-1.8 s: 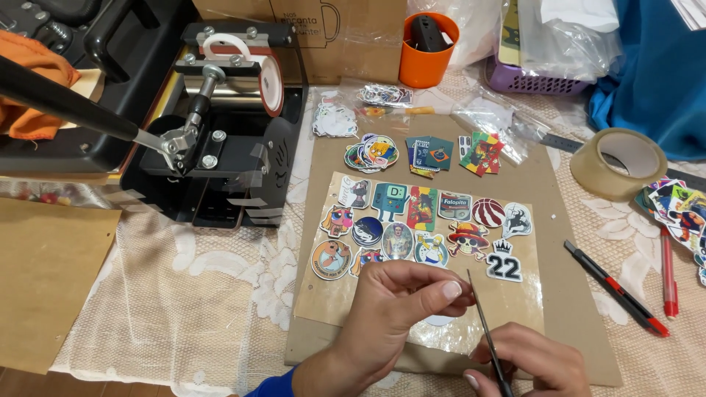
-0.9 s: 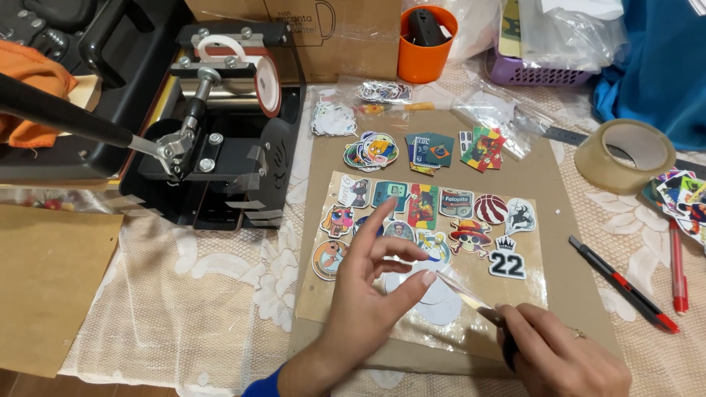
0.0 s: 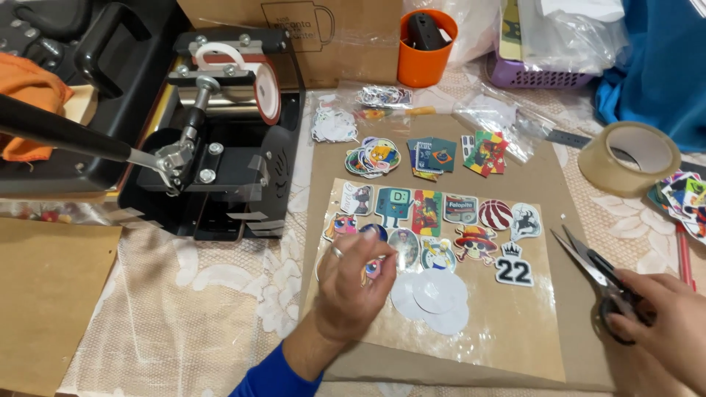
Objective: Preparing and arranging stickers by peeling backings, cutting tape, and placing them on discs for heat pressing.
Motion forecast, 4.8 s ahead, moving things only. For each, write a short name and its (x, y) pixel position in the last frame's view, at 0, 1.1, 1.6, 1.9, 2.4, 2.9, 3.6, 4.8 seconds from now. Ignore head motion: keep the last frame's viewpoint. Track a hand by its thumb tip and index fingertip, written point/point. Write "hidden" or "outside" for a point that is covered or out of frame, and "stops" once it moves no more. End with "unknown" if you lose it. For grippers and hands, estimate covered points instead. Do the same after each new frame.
round sticker with yellow cartoon: (381, 154) (394, 167) (415, 236) (414, 241) (410, 251) (436, 287) stops
small strip of clear tape: (390, 254) (378, 237) (405, 252) (406, 251) (405, 257) (371, 227) (408, 257) (407, 254)
left hand: (393, 251)/(370, 235) (378, 244)/(329, 197) (402, 255)/(363, 196) (405, 251)/(365, 198) (407, 254)/(348, 194) (378, 231)/(367, 217) (408, 265)/(408, 249) (404, 256)/(407, 245)
right hand: (612, 320)/(619, 272) (412, 164)/(404, 165) (437, 237)/(420, 233) (434, 244)/(414, 237) (427, 262)/(411, 252) (436, 237)/(431, 218) (540, 274)/(556, 260) (443, 277)/(442, 282)

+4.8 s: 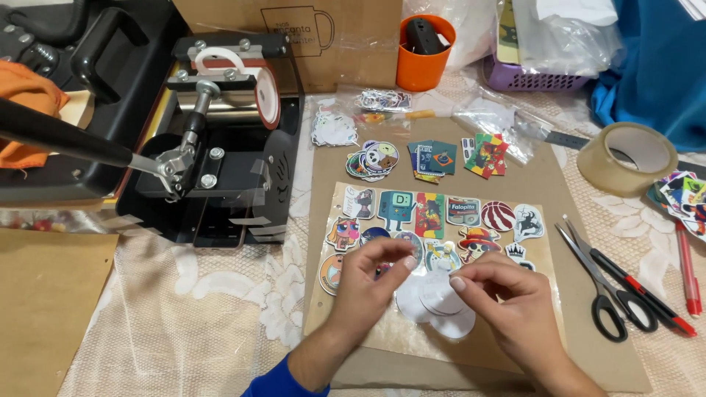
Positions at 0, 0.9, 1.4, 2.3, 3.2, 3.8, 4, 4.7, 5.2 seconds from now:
black-handled scissors: (602, 285) (597, 265) (611, 282) (525, 339) (531, 336) (521, 312) (517, 311) hidden hidden
small strip of clear tape: (417, 258) (417, 265) (409, 254) (497, 295) (486, 293) (464, 268) (466, 268) (384, 222) (372, 215)
left hand: (414, 260)/(416, 249) (418, 264)/(416, 264) (411, 257)/(410, 256) (488, 293)/(493, 290) (477, 291)/(480, 296) (463, 269)/(439, 208) (464, 266)/(440, 203) (384, 227)/(352, 193) (367, 221)/(335, 184)
right hand: (454, 281)/(453, 286) (594, 290)/(603, 264) (617, 323)/(616, 289) (507, 369)/(502, 378) (470, 359)/(502, 354) (518, 311)/(533, 301) (516, 315)/(527, 304) (545, 221)/(511, 197) (384, 176)/(382, 170)

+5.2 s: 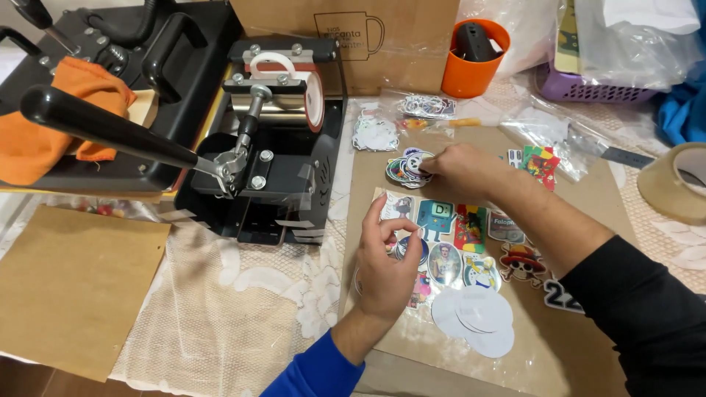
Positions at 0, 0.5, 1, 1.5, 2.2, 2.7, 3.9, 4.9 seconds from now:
round white-backed sticker: hidden (456, 169) (471, 257) (471, 258) (471, 258) (469, 261) (468, 264) (461, 272)
small strip of clear tape: (418, 230) (427, 234) (458, 260) (456, 257) (465, 265) (469, 264) (466, 266) (465, 270)
left hand: (412, 236)/(382, 197) (421, 239)/(385, 196) (459, 266)/(417, 209) (456, 261)/(421, 206) (466, 269)/(426, 206) (471, 269)/(425, 207) (470, 268)/(417, 204) (472, 271)/(423, 204)
right hand: (427, 187)/(425, 180) (465, 171)/(465, 164) (493, 259)/(478, 250) (494, 265)/(477, 247) (495, 265)/(482, 245) (491, 270)/(478, 252) (490, 269)/(475, 254) (484, 278)/(468, 265)

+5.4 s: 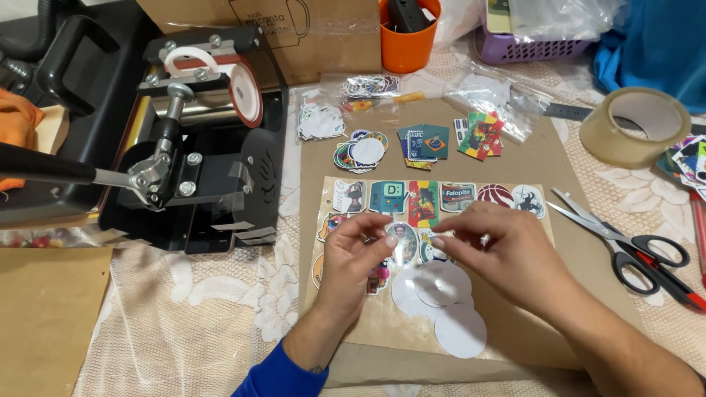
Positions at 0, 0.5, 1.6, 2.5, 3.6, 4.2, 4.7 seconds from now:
round panda sticker: (367, 151) (367, 151) (369, 153) (390, 214) (464, 309) stops
small strip of clear tape: (404, 238) (385, 228) (362, 220) (380, 223) (383, 220) (379, 219) (377, 219)
left hand: (395, 240)/(388, 221) (385, 235)/(371, 204) (362, 226)/(351, 204) (383, 223)/(390, 212) (387, 218)/(390, 228) (382, 217)/(388, 227) (379, 217)/(385, 227)
right hand: (438, 242)/(434, 232) (408, 214)/(407, 212) (369, 155)/(379, 148) (398, 208)/(409, 192) (233, 145)/(231, 139) (217, 147)/(229, 152) (222, 164)/(228, 164)

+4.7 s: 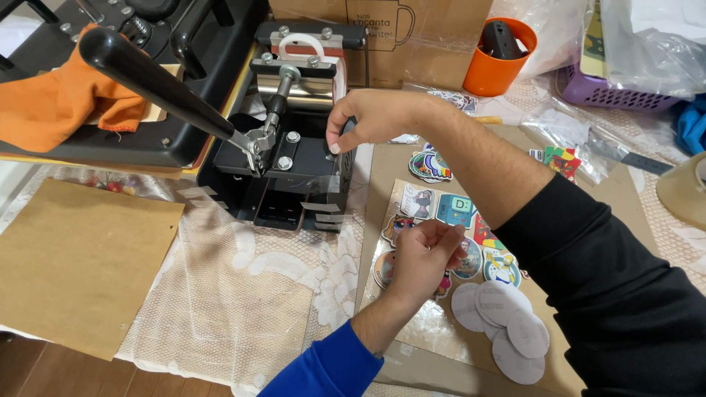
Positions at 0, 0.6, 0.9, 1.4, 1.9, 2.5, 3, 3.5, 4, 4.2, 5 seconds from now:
black-handled scissors: outside outside outside outside outside outside (623, 371) (621, 359) (611, 359) (607, 360) (587, 337)
small strip of clear tape: (461, 229) (448, 216) (460, 213) (460, 225) (474, 239) (477, 245) (553, 295) (568, 305) (560, 293) (560, 294) (530, 278)
left hand: (464, 227)/(466, 238) (458, 221)/(435, 198) (440, 222)/(444, 191) (454, 221)/(449, 202) (476, 238)/(470, 237) (477, 247)/(476, 246) (541, 295)/(544, 288) (562, 306)/(562, 305) (553, 291)/(549, 292) (552, 293)/(548, 291) (534, 287)/(475, 202)
right hand: (328, 148)/(330, 149) (425, 150)/(414, 145) (506, 213)/(470, 199) (498, 237)/(475, 213) (616, 270)/(628, 227) outside outside/(581, 390) outside/(563, 366) (559, 396)/(569, 366) (555, 395)/(564, 370) (602, 360)/(584, 335)

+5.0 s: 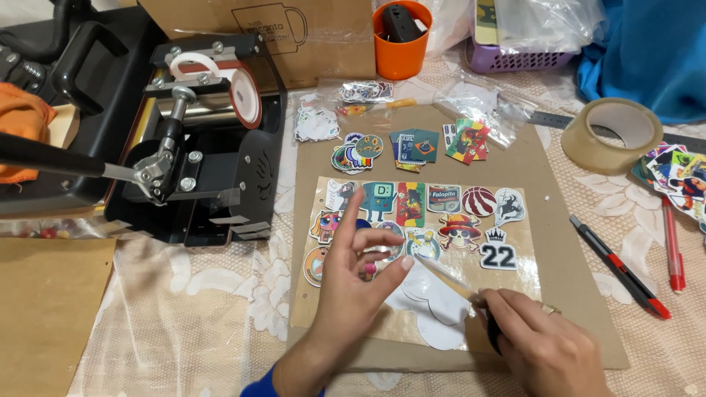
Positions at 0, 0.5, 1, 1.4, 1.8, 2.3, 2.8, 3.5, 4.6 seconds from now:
black-handled scissors: (472, 298) (473, 299) (592, 271) (590, 253) stops
round sticker with teal and orange print: (370, 146) (370, 146) (370, 146) (370, 146) (362, 144) (368, 146) (385, 129) (384, 132) (418, 260)
rainbow-striped sticker: (359, 159) (359, 159) (359, 159) (359, 159) (359, 159) (359, 159) (367, 144) (381, 155) (381, 155)
small strip of clear tape: (409, 254) (427, 261) (366, 215) (351, 216) (347, 211) (347, 211) (343, 211) (343, 209) (402, 258)
left hand: (409, 261)/(356, 190) (426, 266)/(390, 189) (365, 218)/(316, 170) (349, 222)/(310, 181) (344, 219)/(312, 179) (343, 218)/(313, 178) (341, 217)/(307, 178) (340, 215)/(305, 176) (403, 259)/(357, 195)
right hand: (506, 315)/(486, 294) (513, 313)/(487, 294) (591, 305)/(603, 262) (479, 205)/(463, 200) (373, 160)/(366, 150) (375, 149)/(375, 146) (383, 136)/(387, 127) (380, 132)/(379, 126) (440, 247)/(439, 226)

